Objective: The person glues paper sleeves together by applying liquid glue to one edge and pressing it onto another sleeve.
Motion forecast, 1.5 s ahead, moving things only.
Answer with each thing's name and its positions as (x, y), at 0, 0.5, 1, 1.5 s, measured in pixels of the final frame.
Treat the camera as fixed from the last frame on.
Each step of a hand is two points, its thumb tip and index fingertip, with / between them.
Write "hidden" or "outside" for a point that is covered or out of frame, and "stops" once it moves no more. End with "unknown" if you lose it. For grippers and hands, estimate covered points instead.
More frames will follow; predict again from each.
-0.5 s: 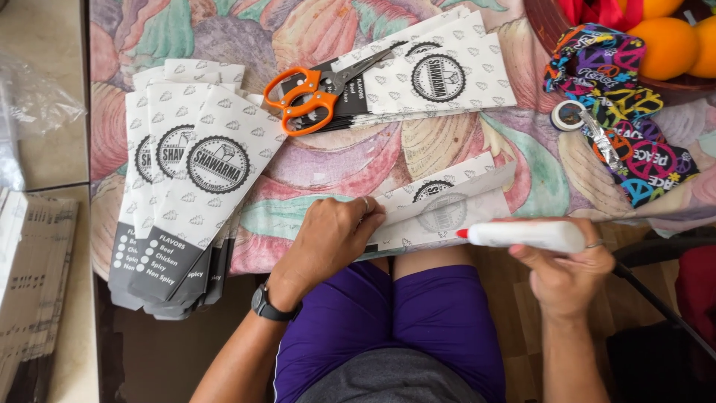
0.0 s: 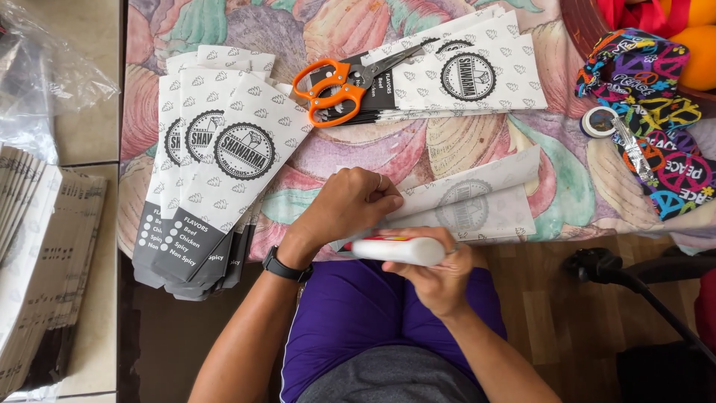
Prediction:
white glue bottle with red tip: (397, 250) (608, 193) stops
left hand: (393, 202)/(391, 206) (409, 249)/(410, 220) (364, 252)/(407, 227) (407, 257)/(419, 225)
right hand: (380, 264)/(403, 236) (618, 186)/(645, 171) (448, 257)/(458, 224) (496, 239)/(516, 214)

